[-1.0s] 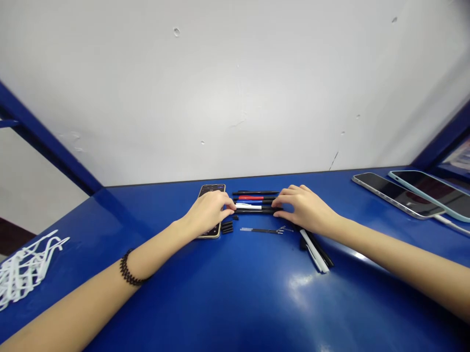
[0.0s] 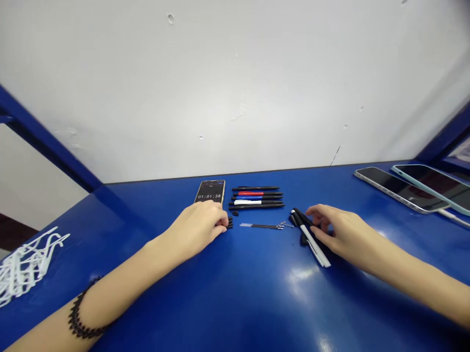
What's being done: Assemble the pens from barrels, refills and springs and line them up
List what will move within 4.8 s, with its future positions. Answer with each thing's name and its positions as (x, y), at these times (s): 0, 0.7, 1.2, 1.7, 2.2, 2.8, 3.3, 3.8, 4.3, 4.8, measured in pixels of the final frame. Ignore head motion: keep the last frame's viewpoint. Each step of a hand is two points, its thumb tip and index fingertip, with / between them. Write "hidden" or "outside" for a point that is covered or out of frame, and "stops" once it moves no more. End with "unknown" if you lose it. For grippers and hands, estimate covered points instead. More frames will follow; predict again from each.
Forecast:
black pen barrel: (310, 227) (309, 228) (289, 256) (291, 251) (298, 239) (292, 244) (309, 231) (320, 223) (311, 232) (303, 242)
thin ink refill: (261, 225) (261, 225) (261, 225) (261, 225) (261, 225) hidden hidden (271, 222) (272, 196) (273, 204)
left hand: (223, 224)/(226, 232) (244, 218)/(247, 222) (267, 218)/(267, 215) (266, 227)/(277, 208) (235, 211)/(237, 217) (280, 210)/(281, 210) (275, 216)/(284, 205) (259, 225)/(259, 227) (263, 204)/(264, 208) (287, 218)/(282, 202)
right hand: (314, 226)/(304, 218) (305, 223)/(292, 215) (288, 254)/(272, 245) (291, 249)/(278, 236) (296, 240)/(283, 230) (292, 248)/(278, 237) (304, 231)/(291, 219) (311, 222)/(299, 209) (305, 231)/(292, 221) (298, 244)/(285, 234)

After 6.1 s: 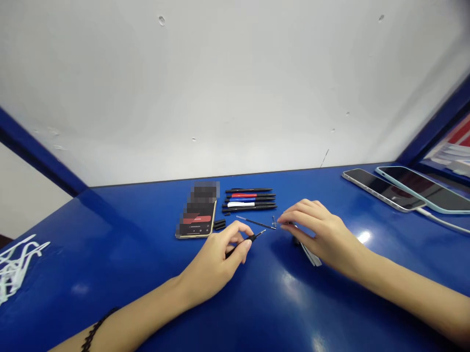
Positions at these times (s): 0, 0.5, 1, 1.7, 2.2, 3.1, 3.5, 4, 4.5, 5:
black pen barrel: (239, 247) (238, 250) (246, 256) (241, 251) (244, 254) (253, 254) (248, 258) (245, 255) (243, 254) (252, 258)
thin ink refill: (259, 234) (262, 238) (270, 247) (264, 236) (273, 244) hidden hidden hidden hidden hidden
black pen tip cone: (296, 240) (296, 240) (296, 240) (296, 240) (284, 237) (274, 254) (279, 249) (279, 248) (277, 247) (276, 251)
small metal spring: (280, 224) (272, 233) (273, 246) (266, 235) (275, 244) hidden hidden hidden hidden hidden
left hand: (252, 241)/(256, 241) (251, 246)/(255, 247) (258, 255)/(263, 249) (252, 248)/(255, 246) (255, 255)/(263, 246) (257, 263)/(269, 264) (256, 257)/(264, 262) (258, 256)/(263, 258) (255, 257)/(258, 262) (262, 259)/(259, 260)
right hand: (285, 226)/(280, 228) (282, 233)/(277, 235) (281, 254)/(273, 238) (296, 240)/(290, 241) (286, 237)/(281, 239) (270, 244)/(273, 270) (278, 255)/(273, 259) (279, 253)/(273, 257) (280, 253)/(258, 236) (283, 258)/(281, 264)

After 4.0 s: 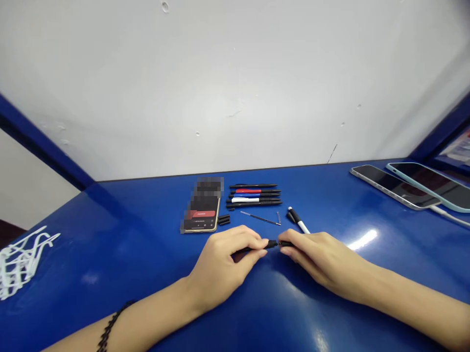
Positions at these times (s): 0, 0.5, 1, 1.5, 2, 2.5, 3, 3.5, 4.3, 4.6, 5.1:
black pen barrel: (250, 250) (248, 249) (257, 253) (257, 248) (261, 247) (261, 252) (266, 263) (275, 250) (273, 212) stops
black pen clip: (224, 218) (224, 218) (224, 218) (224, 218) (224, 218) (224, 218) (224, 218) (224, 218) (224, 219) (224, 217) (233, 215)
left hand: (263, 251)/(269, 253) (260, 252)/(263, 257) (267, 254)/(264, 256) (261, 249)/(267, 256) (264, 254)/(271, 255) (263, 253)/(269, 263) (276, 264)/(275, 266) (267, 248)/(266, 274) (220, 217)/(220, 226) (221, 218)/(222, 224) (234, 218)/(236, 220)
right hand: (284, 249)/(279, 252) (286, 249)/(263, 231) (289, 254)/(287, 260) (279, 244)/(282, 252) (278, 248)/(292, 276) (285, 253)/(290, 268) (289, 259)/(295, 275) (304, 251)/(310, 263) (305, 216)/(308, 225) stops

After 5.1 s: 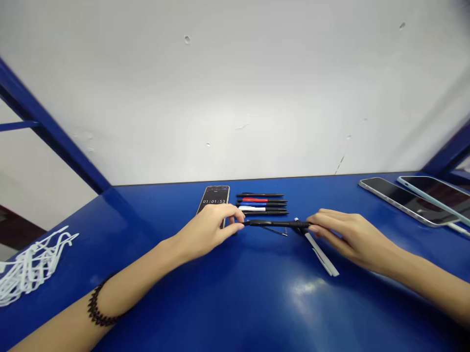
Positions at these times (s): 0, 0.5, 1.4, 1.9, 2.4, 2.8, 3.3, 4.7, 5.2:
black pen barrel: (279, 224) (278, 223) (236, 178) (254, 214) (265, 216) stops
white pen barrel with black grip: (316, 247) (316, 247) (316, 247) (316, 247) (316, 247) (316, 246) (318, 220) (296, 252) (291, 261)
black pen clip: (242, 223) (247, 215) hidden hidden hidden hidden hidden hidden hidden
left hand: (242, 226)/(244, 228) (250, 218)/(244, 219) (218, 190)/(218, 187) (235, 214)/(236, 214) (241, 217)/(242, 217) (232, 216)/(234, 221) (234, 232)/(235, 237) (243, 225)/(243, 229) (274, 219)/(273, 219)
right hand: (312, 228)/(314, 237) (310, 229)/(316, 249) (245, 221)/(243, 222) (274, 218)/(270, 221) (289, 215)/(286, 220) (310, 235)/(307, 227) (318, 220)/(309, 215) (295, 251)/(283, 237) (289, 261)/(278, 251)

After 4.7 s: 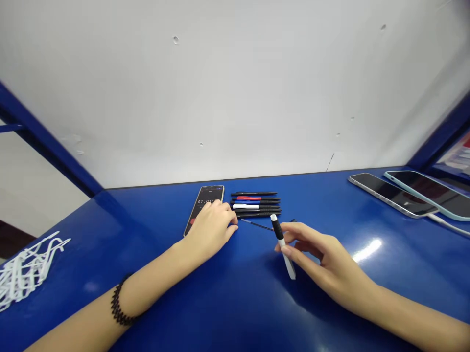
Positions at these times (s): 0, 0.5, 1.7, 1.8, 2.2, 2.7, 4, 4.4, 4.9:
white pen barrel with black grip: (283, 246) (279, 255) (294, 233) (307, 220) (312, 215) (295, 233) (298, 228) (294, 234) (290, 240)
thin ink refill: (258, 225) (258, 225) (258, 225) (258, 225) (267, 241) (255, 192) (285, 192) (277, 200) (269, 214)
small metal spring: (279, 223) (279, 223) (279, 223) (279, 223) (279, 223) (279, 223) (258, 225) (258, 224) (267, 209)
left hand: (237, 224)/(236, 227) (264, 216)/(263, 217) (270, 236)/(272, 199) (264, 223)/(271, 207) (259, 232)/(260, 237) (259, 199)/(257, 202) (257, 221)/(260, 222) (255, 222)/(258, 230) (267, 201)/(264, 202)
right hand: (285, 246)/(274, 233) (279, 256)/(269, 247) (293, 235)/(286, 219) (303, 225)/(298, 208) (307, 219)/(301, 204) (295, 235)/(287, 221) (295, 229)/(288, 216) (292, 236)/(284, 224) (290, 243)/(279, 233)

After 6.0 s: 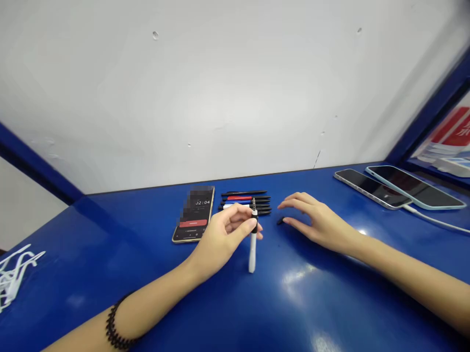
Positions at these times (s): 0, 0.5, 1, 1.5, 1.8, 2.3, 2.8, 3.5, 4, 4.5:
white pen barrel with black grip: (253, 241) (234, 246) (235, 248) (234, 248) (238, 251) (254, 253) (253, 254) (239, 250) (251, 251) (257, 255)
thin ink refill: (253, 203) (260, 234) (263, 237) (261, 236) hidden hidden hidden hidden hidden hidden
black pen tip cone: (281, 221) (273, 229) (272, 232) (272, 235) (268, 243) (265, 250) (269, 251) (270, 245) (269, 248) (271, 253)
small metal spring: (253, 204) (261, 234) hidden hidden hidden hidden hidden hidden hidden hidden
left hand: (258, 222)/(258, 221) (248, 242)/(253, 241) (250, 246)/(256, 243) (249, 245)/(255, 241) (252, 250)/(258, 246) (253, 258)/(262, 255) (254, 257)/(261, 257) (249, 254)/(256, 251) (250, 256)/(255, 257) (256, 260)/(261, 262)
right hand: (285, 222)/(277, 217) (280, 232)/(277, 233) (276, 235)/(270, 234) (277, 240)/(268, 237) (274, 244)/(261, 244) (265, 245)/(272, 268) (269, 252)/(271, 268) (276, 248)/(272, 250) (269, 248)/(269, 260) (273, 250)/(280, 269)

